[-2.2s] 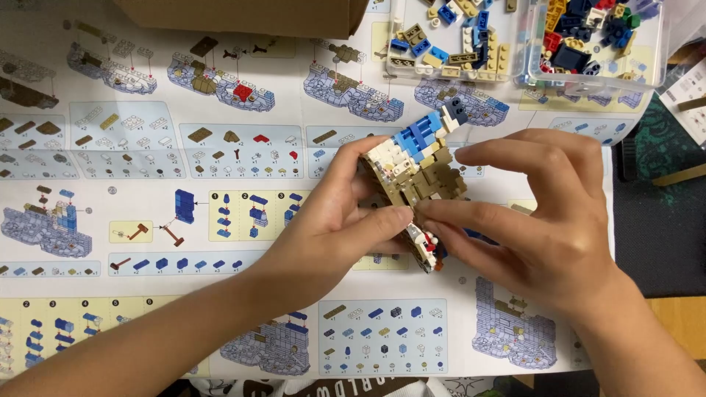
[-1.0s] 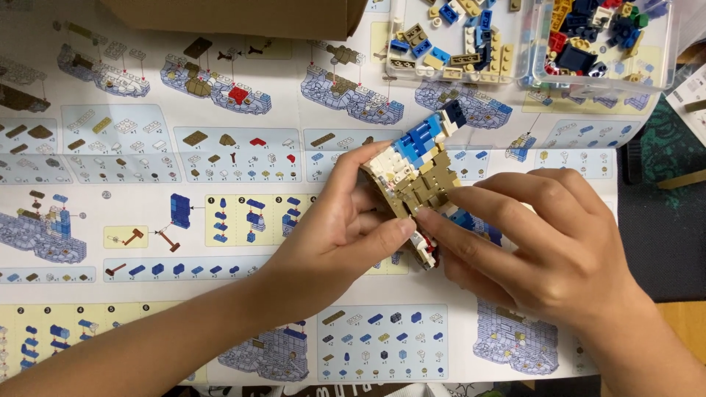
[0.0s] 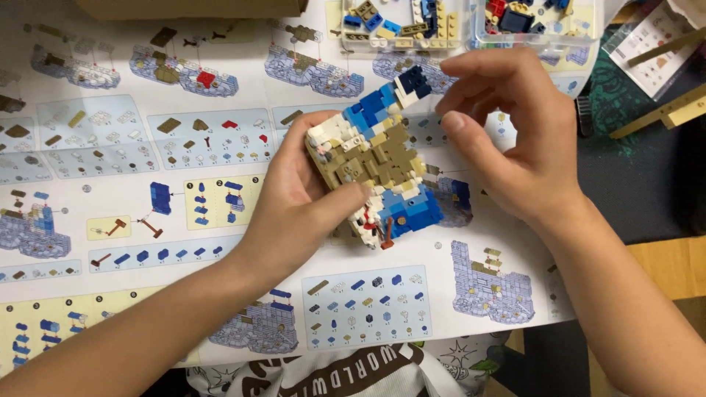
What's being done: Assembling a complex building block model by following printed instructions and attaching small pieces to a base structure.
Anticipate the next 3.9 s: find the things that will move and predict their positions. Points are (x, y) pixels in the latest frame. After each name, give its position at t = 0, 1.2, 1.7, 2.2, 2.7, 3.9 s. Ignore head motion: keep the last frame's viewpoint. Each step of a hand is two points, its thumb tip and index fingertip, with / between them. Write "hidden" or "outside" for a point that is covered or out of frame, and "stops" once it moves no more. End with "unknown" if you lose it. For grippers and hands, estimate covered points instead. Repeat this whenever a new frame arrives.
blue, tan and white building block model: (373, 165) (360, 158) (321, 131) (351, 128) (348, 171) (362, 148)
left hand: (369, 188)/(347, 123) (361, 185)/(334, 110) (329, 162)/(278, 98) (339, 164)/(319, 101) (363, 192)/(331, 147) (343, 156)/(347, 132)
right hand: (452, 115)/(451, 70) (450, 102)/(440, 87) (396, 220)/(416, 223) (418, 154)/(435, 180) (420, 157)/(425, 174) (425, 145)/(421, 159)

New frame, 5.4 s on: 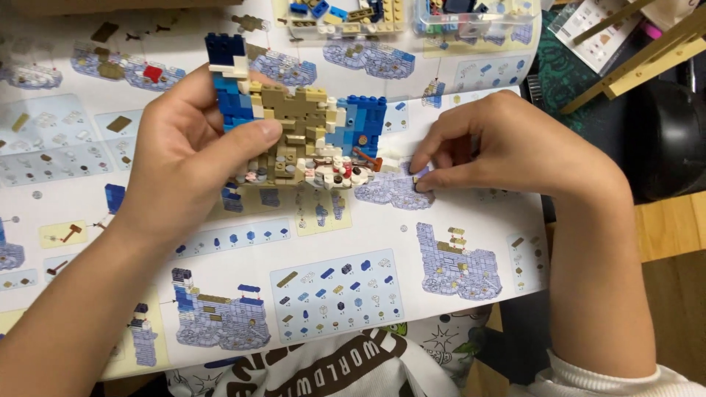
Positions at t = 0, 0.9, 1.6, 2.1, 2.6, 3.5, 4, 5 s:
blue, tan and white building block model: (293, 124) (335, 145) (339, 150) (339, 153) (341, 150) (359, 157) (361, 158) (182, 69)
tiny gold block piece: (416, 180) hidden hidden hidden hidden (450, 68) hidden hidden
left hand: (274, 125)/(272, 87) (298, 149)/(311, 93) (312, 163)/(325, 106) (314, 163)/(319, 109) (313, 161)/(320, 108) (310, 162)/(332, 121) (307, 164)/(338, 116) (127, 76)/(160, 19)
right hand: (423, 186)/(415, 180) (421, 172)/(411, 172) (438, 105)/(427, 89) (451, 89)/(420, 83) (436, 99)/(426, 81) (441, 84)/(448, 58) (440, 85)/(443, 66) (456, 55)/(464, 55)

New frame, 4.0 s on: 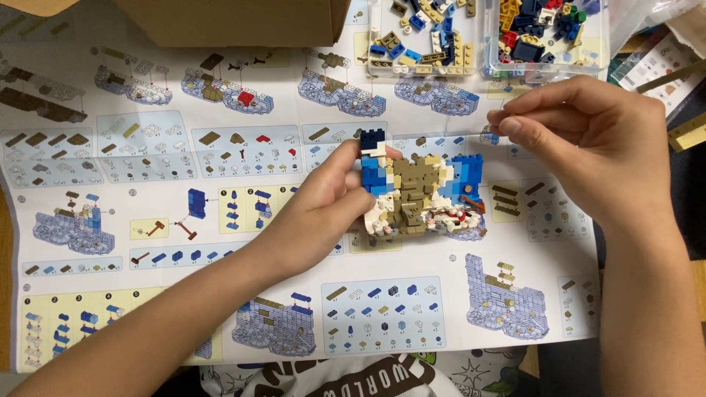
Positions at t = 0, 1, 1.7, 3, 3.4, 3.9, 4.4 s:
blue, tan and white building block model: (419, 190) (276, 102) (383, 176) (364, 174) stops
left hand: (369, 191)/(401, 148) (233, 106)/(266, 60) (336, 166)/(360, 129) (339, 166)/(360, 138) (341, 166)/(363, 137) (339, 166)/(362, 134) (340, 161)/(364, 130)
right hand: (503, 128)/(508, 111) (523, 103)/(530, 103) (424, 188)/(422, 186) (685, 302)/(689, 312) (683, 367)/(687, 370) (645, 353)/(645, 359) (652, 339)/(647, 346)

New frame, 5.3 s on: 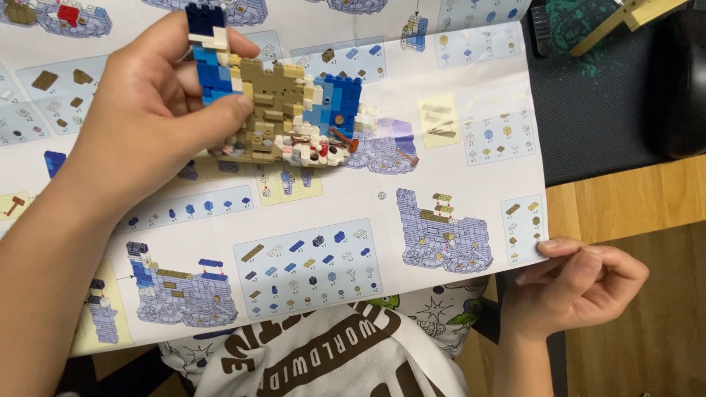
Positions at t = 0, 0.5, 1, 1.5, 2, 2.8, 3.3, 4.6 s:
blue, tan and white building block model: (276, 105) (305, 136) (312, 145) (313, 147) (312, 146) (316, 144) (312, 145) (332, 154)
left hand: (250, 100)/(251, 54) (290, 148)/(282, 93) (293, 154)/(289, 74) (281, 156)/(289, 79) (284, 153)/(289, 74) (267, 169)/(286, 69) (273, 176)/(287, 68) (290, 181)/(295, 71)
right hand: (597, 253)/(590, 260) (587, 252)/(590, 266) (417, 287)/(421, 293) (432, 281)/(440, 282) (429, 284)/(439, 282) (431, 282)/(439, 276) (428, 283)/(438, 277) (470, 276)/(474, 281)

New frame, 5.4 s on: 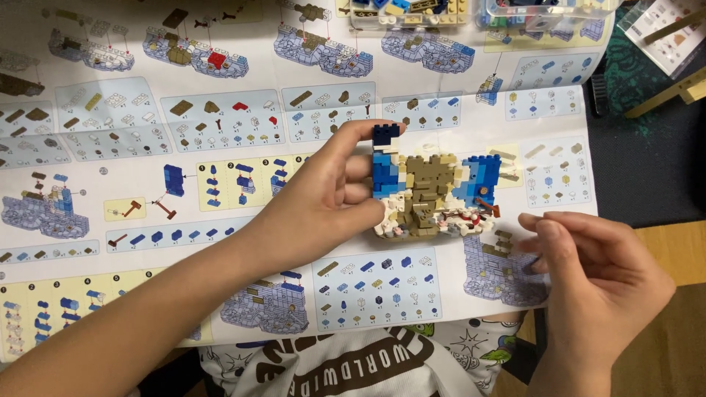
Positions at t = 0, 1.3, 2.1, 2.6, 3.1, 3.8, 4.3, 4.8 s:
blue, tan and white building block model: (431, 191) (428, 192) (428, 192) (427, 188) (418, 184) (416, 188) stops
tiny gold block piece: hidden hidden hidden (546, 230) (549, 227) (543, 224) (528, 215) (518, 220)
left hand: (382, 206)/(397, 128) (384, 206)/(401, 137) (384, 206)/(402, 132) (393, 206)/(403, 129) (395, 196)/(394, 120) (387, 203)/(391, 127) stops
right hand: (547, 217)/(554, 217) (547, 222)/(550, 214) (533, 231)/(551, 226) (541, 234)/(560, 228) (542, 232)/(560, 224) (546, 225)/(552, 220) (528, 218)/(536, 213) (518, 226)/(528, 217)

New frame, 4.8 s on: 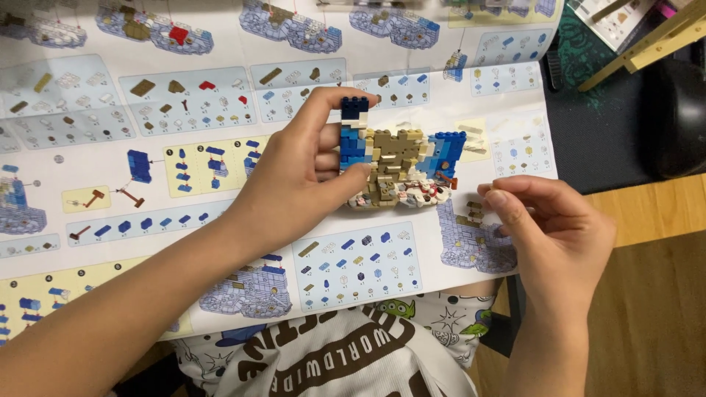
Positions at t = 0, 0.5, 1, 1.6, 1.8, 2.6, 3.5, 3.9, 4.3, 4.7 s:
blue, tan and white building block model: (397, 162) (399, 155) (398, 155) (397, 153) (398, 154) (397, 154) (389, 148) (382, 150) (377, 148) (372, 150)
tiny gold block piece: (491, 187) (496, 184) (506, 185) (515, 185) (513, 184) (496, 184) (376, 166) (386, 158) hidden hidden
left hand: (368, 170)/(372, 107) (353, 155)/(372, 99) (354, 160)/(370, 102) (365, 179)/(373, 100) (363, 178)/(375, 99) (365, 178)/(372, 101) (360, 173)/(364, 97) (361, 175)/(363, 89) (376, 175)/(370, 61) (374, 166)/(370, 67)
right hand: (491, 193)/(500, 184) (496, 188)/(501, 181) (505, 190)/(516, 181) (517, 187)/(522, 179) (517, 188)/(516, 182) (500, 192)/(504, 182) (382, 166)/(382, 153) (392, 163)/(394, 155) (384, 147)/(404, 118) (383, 149)/(395, 127)

